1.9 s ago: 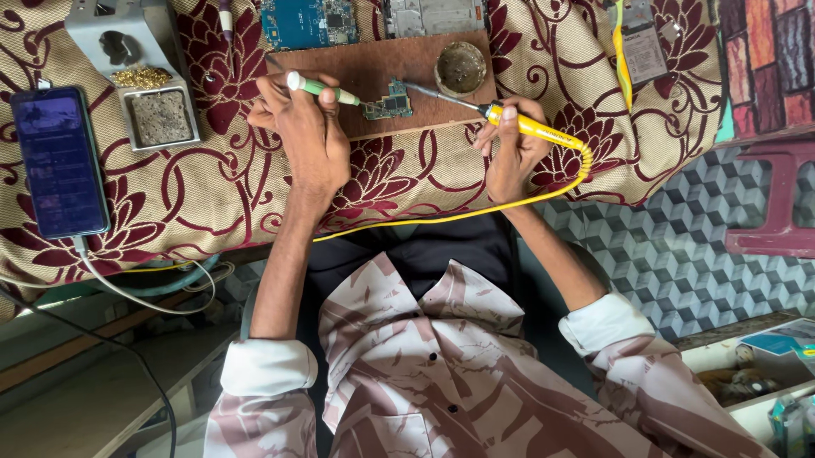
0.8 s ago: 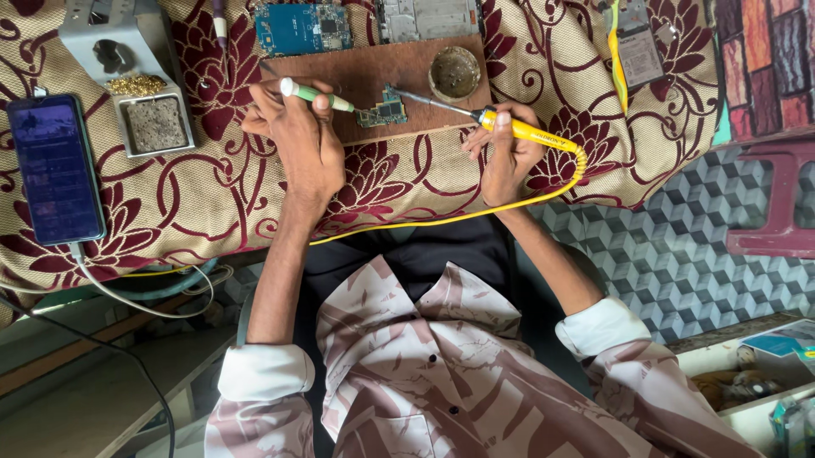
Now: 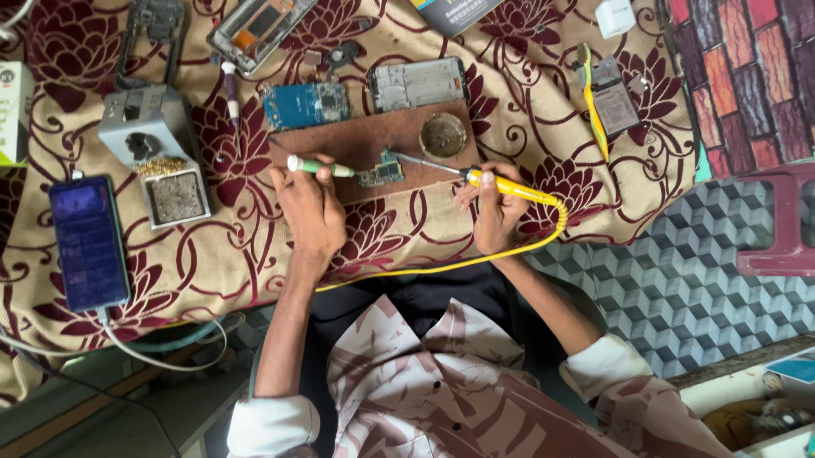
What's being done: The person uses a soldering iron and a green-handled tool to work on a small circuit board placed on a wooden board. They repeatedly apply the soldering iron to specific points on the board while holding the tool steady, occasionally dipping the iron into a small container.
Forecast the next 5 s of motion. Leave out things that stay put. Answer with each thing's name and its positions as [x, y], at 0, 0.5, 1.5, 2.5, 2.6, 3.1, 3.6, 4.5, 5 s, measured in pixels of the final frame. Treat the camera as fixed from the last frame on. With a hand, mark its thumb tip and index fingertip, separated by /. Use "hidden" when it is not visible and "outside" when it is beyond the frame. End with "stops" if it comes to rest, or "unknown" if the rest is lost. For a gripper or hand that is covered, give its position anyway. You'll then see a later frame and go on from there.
right hand: [488, 173]/[481, 171] [492, 179]/[483, 176] [500, 176]/[491, 173] [496, 175]/[491, 172] [497, 178]/[492, 175] [501, 177]/[495, 172] [495, 179]/[491, 174] [500, 178]/[491, 173] [505, 177]/[495, 172]

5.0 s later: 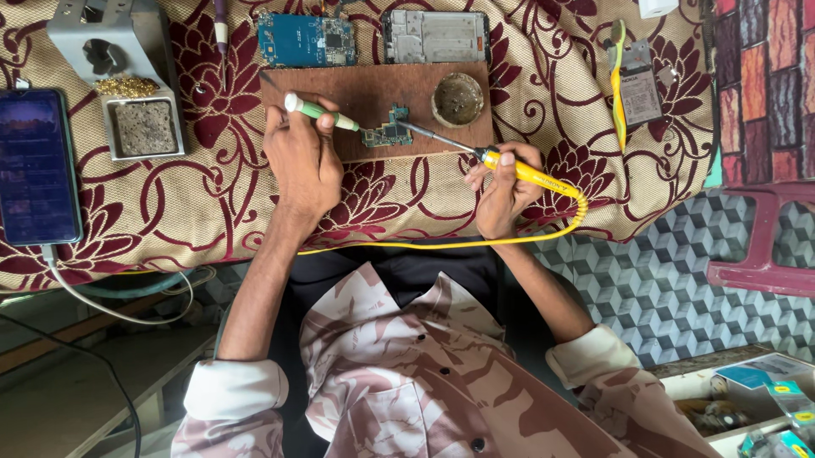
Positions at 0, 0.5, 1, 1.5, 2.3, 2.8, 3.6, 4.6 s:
yellow soldering iron: [493, 159] [491, 156] [492, 159] [496, 156] [492, 157] [509, 153] [537, 151] [536, 144]
left hand: [321, 113]/[329, 117] [319, 113]/[328, 114] [320, 116]/[326, 117] [320, 117]/[327, 124] [320, 116]/[327, 116] [320, 113]/[329, 117] [328, 109]/[335, 106] [328, 100]/[335, 97]
right hand: [510, 157]/[500, 151] [508, 153]/[498, 147] [510, 157]/[500, 150] [514, 157]/[502, 148] [509, 155]/[496, 149] [528, 156]/[516, 148] [551, 153]/[549, 153] [553, 142]/[550, 143]

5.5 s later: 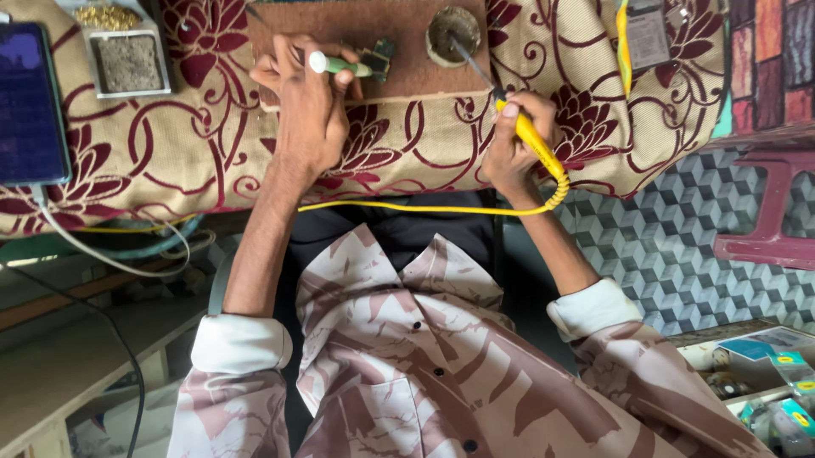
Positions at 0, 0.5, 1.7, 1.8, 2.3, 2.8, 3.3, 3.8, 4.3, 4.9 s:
yellow soldering iron: [507, 109] [521, 95] [504, 108] [504, 109] [488, 119] [486, 118] [481, 91] [471, 112] [474, 120] [482, 124]
green-handled screwdriver: [344, 67] [260, 24] [356, 31] [363, 32] [309, 20] [285, 25] [302, 33] [311, 55] [311, 68] [316, 70]
small green circuit board: [374, 61] [351, 51] [384, 60] [387, 60] [363, 54] stops
left hand: [345, 70]/[351, 62] [264, 25]/[259, 10] unknown
right hand: [507, 107]/[513, 97] [529, 100]/[529, 88] [513, 116]/[513, 98] [513, 116]/[513, 98] [494, 135]/[499, 111] [499, 130]/[497, 109] [498, 96]/[491, 80] [484, 113]/[481, 105] [488, 121]/[484, 113] [501, 123]/[495, 117]

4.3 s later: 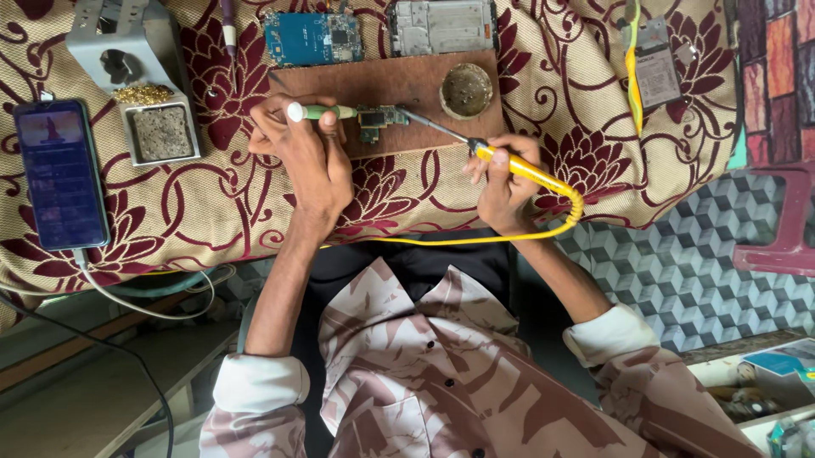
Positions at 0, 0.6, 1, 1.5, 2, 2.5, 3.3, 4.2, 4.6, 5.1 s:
yellow soldering iron: [485, 153] [494, 157] [500, 152] [501, 153] [497, 158] [505, 150] [473, 114] [507, 88] [505, 83] [554, 98]
green-handled screwdriver: [326, 112] [331, 114] [333, 113] [337, 113] [333, 114] [341, 111] [352, 100] [351, 97] [354, 92] [357, 89]
left hand: [328, 114]/[327, 103] [333, 115]/[331, 102] [333, 132]/[329, 117] [338, 127]/[335, 114] [335, 121]/[334, 114] [339, 117]/[341, 112] [351, 114]/[353, 98] [348, 120]/[351, 97] [353, 114]/[350, 91] [357, 116]/[349, 95]
right hand: [499, 153]/[495, 145] [512, 155]/[506, 149] [518, 150]/[508, 143] [519, 151]/[509, 144] [516, 153]/[507, 149] [521, 146]/[517, 145] [476, 98]/[494, 120] [522, 64]/[524, 87] [522, 57]/[520, 87] [577, 83]/[574, 90]

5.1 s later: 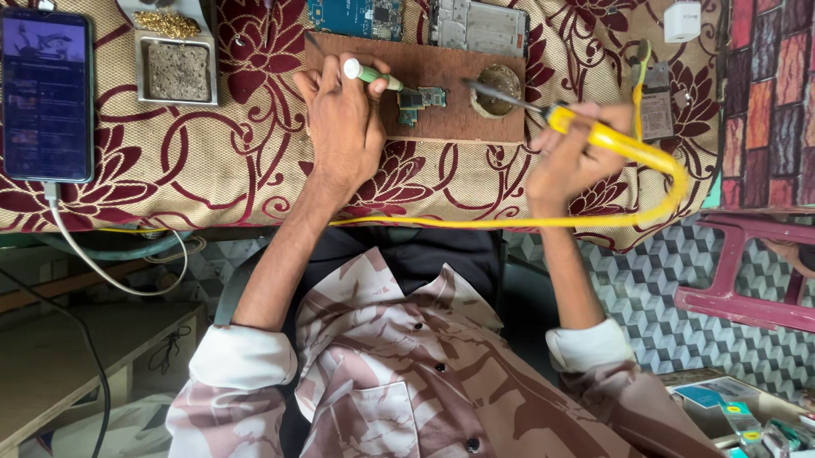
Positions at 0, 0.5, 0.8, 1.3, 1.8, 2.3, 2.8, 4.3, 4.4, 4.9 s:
yellow soldering iron: [562, 120] [563, 138] [566, 140] [589, 137] [530, 151] [515, 152] [511, 159] [508, 161] stops
green-handled screwdriver: [374, 76] [369, 78] [369, 79] [372, 76] [363, 78] [355, 83] [340, 89] stops
left hand: [369, 103]/[365, 80] [364, 98]/[363, 81] [364, 94]/[366, 81] [368, 102]/[362, 73] [362, 99]/[361, 78] [356, 86]/[361, 82] [341, 103]/[342, 88] [340, 94]/[346, 89] stops
right hand: [585, 109]/[581, 115] [584, 130]/[578, 141] [588, 131]/[583, 144] [607, 150]/[600, 140] [555, 157]/[545, 143] [539, 153]/[525, 147] [538, 158]/[520, 152] [533, 160]/[518, 154] [533, 161]/[516, 154] [528, 169]/[519, 158]

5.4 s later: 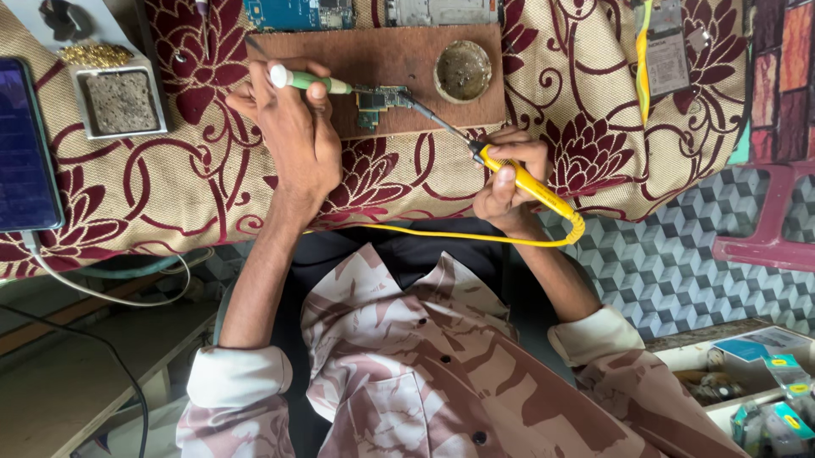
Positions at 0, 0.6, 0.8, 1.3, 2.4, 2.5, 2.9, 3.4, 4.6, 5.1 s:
yellow soldering iron: [490, 155] [494, 151] [495, 151] [489, 156] [483, 158] [480, 159] [469, 163] [475, 157] [529, 86] [526, 124]
green-handled screwdriver: [313, 81] [313, 81] [312, 80] [315, 81] [314, 80] [314, 79] [313, 82] [312, 77] [321, 49] [315, 56]
left hand: [311, 86]/[320, 78] [314, 84]/[320, 75] [312, 87]/[316, 74] [313, 85]/[321, 78] [310, 94]/[316, 78] [308, 95]/[317, 77] [308, 89]/[316, 76] [308, 81]/[315, 70] [318, 52]/[323, 41] [310, 55]/[315, 47]
right hand: [503, 168]/[500, 150] [511, 160]/[502, 143] [512, 158]/[503, 141] [502, 163]/[498, 145] [490, 169]/[496, 151] [487, 174]/[496, 154] [475, 174]/[484, 154] [485, 170]/[490, 151] [547, 79]/[542, 84] [528, 138]/[536, 120]

